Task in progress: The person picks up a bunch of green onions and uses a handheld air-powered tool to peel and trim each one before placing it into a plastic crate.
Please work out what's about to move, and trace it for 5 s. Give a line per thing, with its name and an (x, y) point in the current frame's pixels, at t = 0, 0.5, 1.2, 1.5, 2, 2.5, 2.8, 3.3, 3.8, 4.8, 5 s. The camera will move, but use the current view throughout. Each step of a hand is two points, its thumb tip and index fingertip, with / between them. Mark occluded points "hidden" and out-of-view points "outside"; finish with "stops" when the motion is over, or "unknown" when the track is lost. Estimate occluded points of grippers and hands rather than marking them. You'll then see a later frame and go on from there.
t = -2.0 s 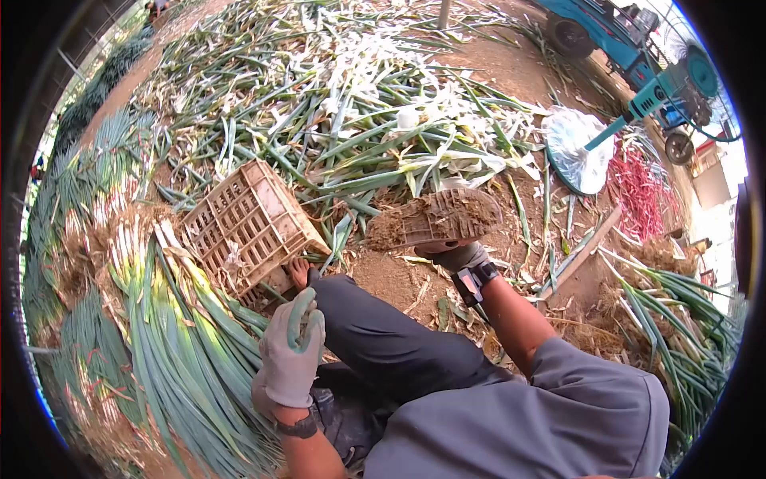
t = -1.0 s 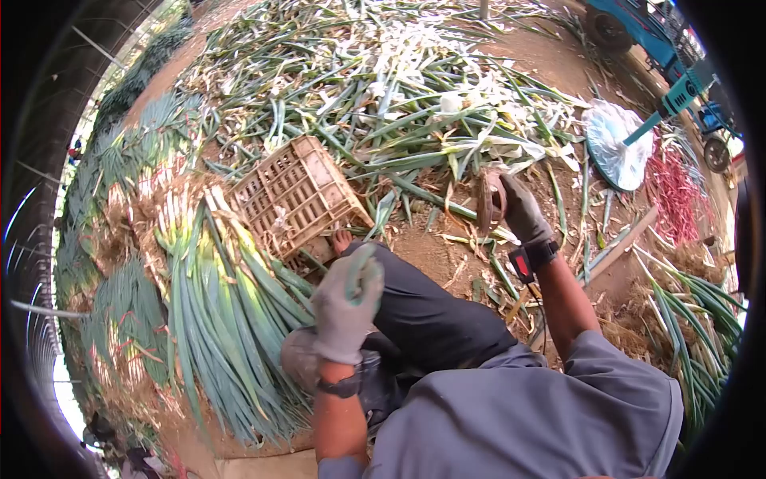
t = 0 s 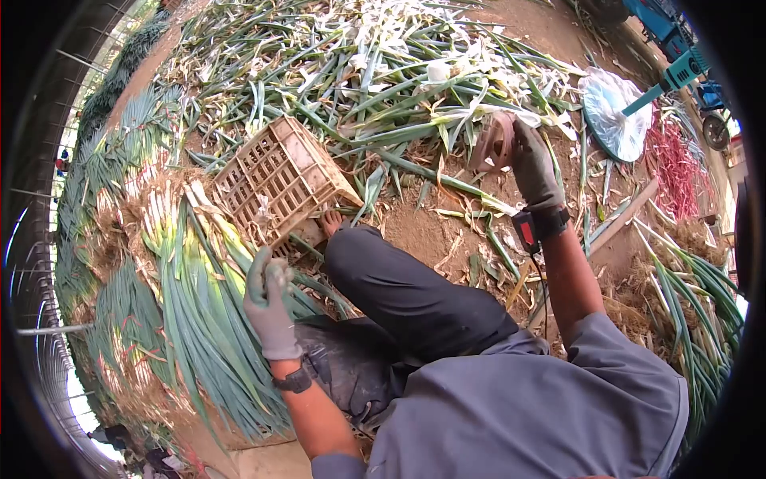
muddy brown sandal: (493, 143) (424, 225) hidden hidden hidden hidden hidden hidden hidden hidden hidden
air peeling gun with hose: hidden hidden hidden hidden hidden hidden (282, 348) (305, 323) (279, 212) (273, 152) (270, 151)
left hand: (276, 268)/(270, 250) (291, 304)/(289, 290) (291, 328)/(283, 309) (289, 368)/(281, 356) (274, 387)/(271, 376) (251, 417)/(245, 403) (201, 338)/(197, 316) (232, 286)/(234, 267) (251, 251)/(235, 252) (192, 203)/(176, 203) (216, 217)/(203, 210)
right hand: (516, 124)/(502, 122) (440, 235)/(425, 230) (509, 208)/(497, 206) (508, 198)/(497, 196) (484, 148)/(466, 139) (361, 420)/(319, 383) (329, 363)/(302, 332) (335, 346)/(315, 298) (304, 245)/(309, 240) (287, 178)/(294, 187) (280, 178)/(288, 188)

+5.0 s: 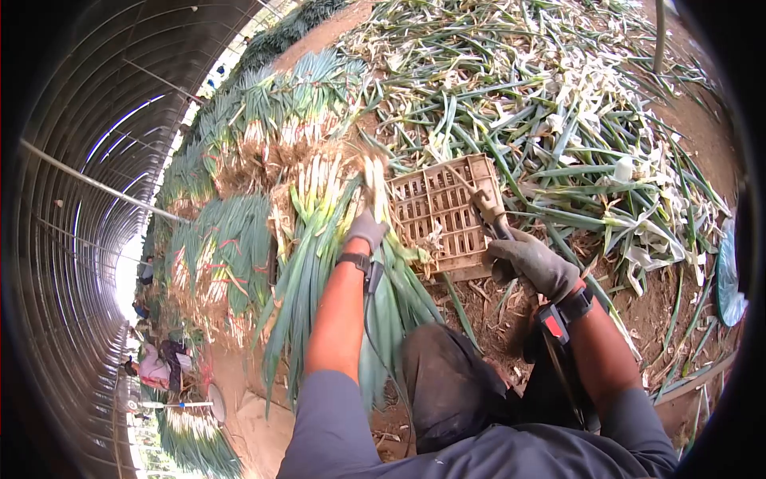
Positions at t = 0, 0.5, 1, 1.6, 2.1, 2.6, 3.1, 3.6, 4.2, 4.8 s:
air peeling gun with hose: (490, 211) (484, 214) (495, 207) (509, 193) (498, 240) (489, 230) (492, 224) (495, 219) (499, 219) (476, 198)
thick green onion: hidden (386, 199) (399, 216) (438, 168) (453, 205) (450, 196) (457, 195) (470, 198) (468, 228) (464, 238)
left hand: (385, 223)/(374, 207) (390, 192)/(377, 182) (407, 210)/(393, 193) (445, 164)/(433, 145) (459, 220)/(449, 201) (448, 198)/(444, 195) (467, 201)/(445, 194) (473, 198)/(452, 195) (473, 226)/(453, 205) (470, 249)/(452, 221)
right hand: (491, 244)/(489, 254) (488, 247)/(485, 253) (496, 240)/(495, 248) (514, 204)/(501, 229) (500, 249)/(506, 252) (491, 236)/(496, 239) (496, 231)/(502, 234) (498, 227)/(505, 230) (498, 221)/(510, 229) (475, 199)/(490, 200)

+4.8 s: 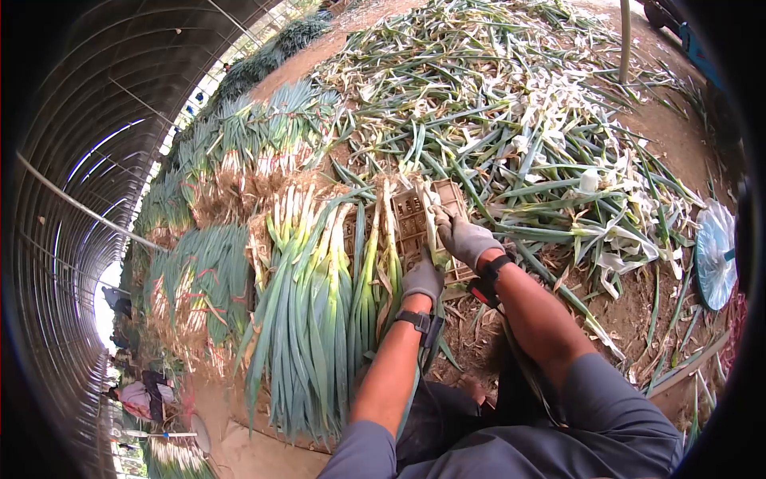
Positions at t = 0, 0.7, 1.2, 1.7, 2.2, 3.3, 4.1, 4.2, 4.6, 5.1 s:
air peeling gun with hose: (442, 220) (456, 204) (457, 238) (426, 287) (435, 233) (432, 267) (424, 265) (424, 264) (417, 252) (411, 259)
thick green onion: (432, 259) (405, 193) (438, 231) stops
long green onion: hidden hidden (390, 257) (382, 269) (376, 249) (403, 255) (391, 259) (389, 254) (392, 259) (401, 294)
left hand: (439, 269)/(421, 243) (415, 190)/(399, 175) (423, 253)/(415, 242) (391, 278)/(374, 275) (379, 257)/(371, 249) (409, 260)/(399, 259) (396, 265)/(385, 260) (398, 264)/(387, 259) (395, 260)/(391, 253) (403, 304)/(398, 294)
right hand: (440, 220)/(455, 222) (463, 203)/(472, 240) (457, 235)/(466, 259) (425, 290)/(442, 298) (440, 235)/(447, 266) (433, 271)/(449, 281) (427, 272)/(446, 282) (425, 268)/(444, 281) (420, 258)/(436, 265) (412, 263)/(428, 269)

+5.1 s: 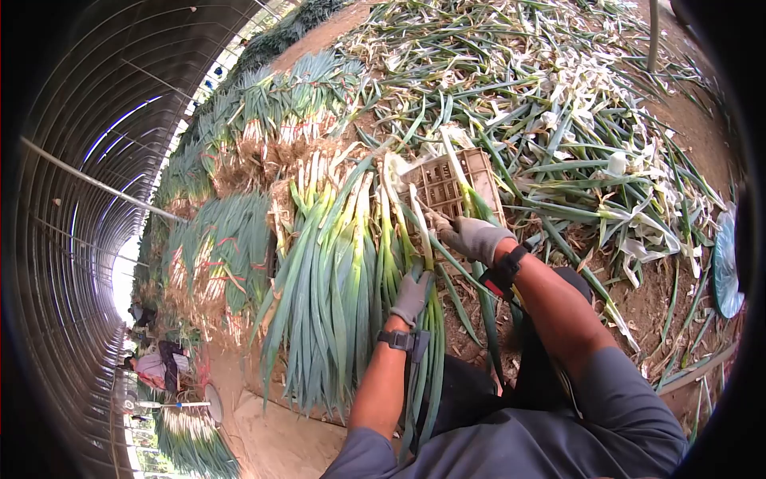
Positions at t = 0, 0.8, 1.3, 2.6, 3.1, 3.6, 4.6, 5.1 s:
air peeling gun with hose: (440, 225) (477, 181) (442, 242) (441, 220) (430, 229) (427, 233) (458, 195) (439, 229)
long green onion: (427, 262) (414, 166) (454, 208) stops
long green onion: hidden hidden (400, 231) (428, 232) (427, 255) (434, 267) (436, 235) (434, 220)
left hand: (430, 273)/(425, 262) (422, 156)/(416, 147) (413, 241)/(399, 239) (439, 236)/(426, 222) (445, 267)/(429, 252) (448, 277)/(430, 260) (448, 238)/(426, 214) (404, 239)/(396, 232)
right hand: (442, 228)/(457, 237) (481, 185)/(482, 207) (444, 244)/(461, 254) (441, 221)/(460, 237) (432, 231)/(448, 240) (429, 232)/(445, 240) (458, 194)/(466, 209) (440, 232)/(455, 245)

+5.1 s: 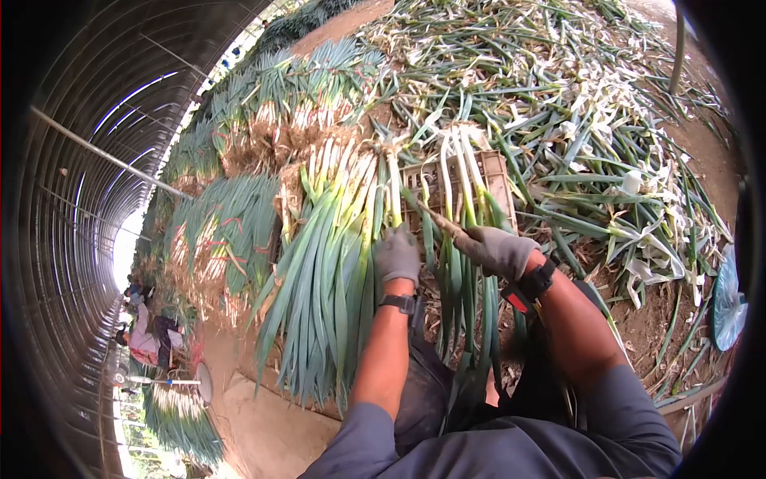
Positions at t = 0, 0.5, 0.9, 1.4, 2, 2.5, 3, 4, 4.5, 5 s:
air peeling gun with hose: (452, 231) (435, 249) (452, 202) (449, 236) (449, 227) (449, 224) (451, 224) hidden hidden (536, 216)
long green onion: (396, 228) (402, 232) (354, 144) (407, 203) (422, 237) (422, 257) (420, 249) hidden hidden hidden
left hand: (413, 236)/(406, 229) (410, 239)/(390, 227) (367, 149)/(353, 135) (416, 207)/(401, 189) (430, 248)/(416, 224) (437, 273)/(417, 249) (431, 261)/(416, 236) unknown
right hand: (454, 234)/(466, 248) (437, 257)/(455, 264) (456, 207)/(459, 231) (449, 239)/(459, 253) (448, 227)/(462, 245) (446, 225)/(454, 226) (451, 226)/(463, 236) unknown

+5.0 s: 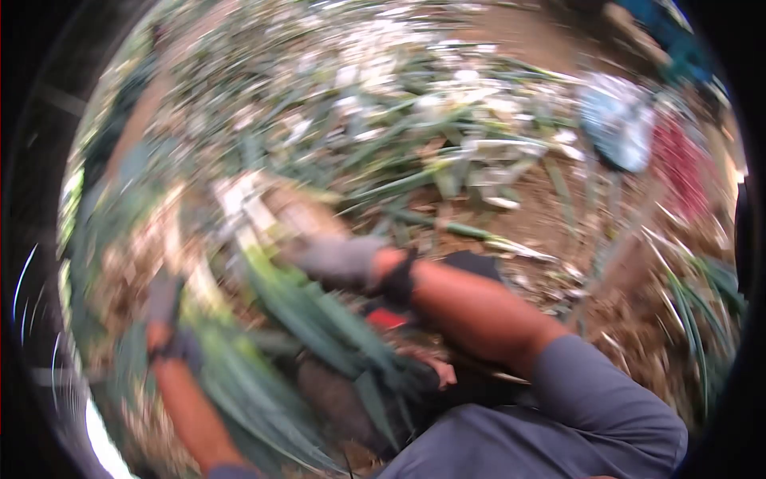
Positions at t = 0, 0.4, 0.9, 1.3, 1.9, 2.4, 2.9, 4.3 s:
air peeling gun with hose: (291, 251) (263, 303) (260, 329) (246, 313) (238, 291) (235, 305) (243, 239) (239, 266)
green onion with curved stalk: (171, 273) (236, 300) (243, 321) (229, 315) (246, 333) (222, 339) (153, 270) (225, 274)
left hand: (183, 276)/(184, 275) (249, 292)/(229, 288) (255, 315)/(246, 312) (248, 311)/(231, 305) (269, 335)/(252, 329) (239, 330)/(216, 324) (171, 250)/(168, 245) (261, 289)/(249, 290)
right hand: (277, 252)/(286, 257) (263, 315)/(293, 312) (261, 339)/(293, 330) (243, 318)/(276, 317) (234, 294)/(265, 296) (230, 311)/(258, 312) (233, 227)/(258, 263) (237, 269)/(267, 286)

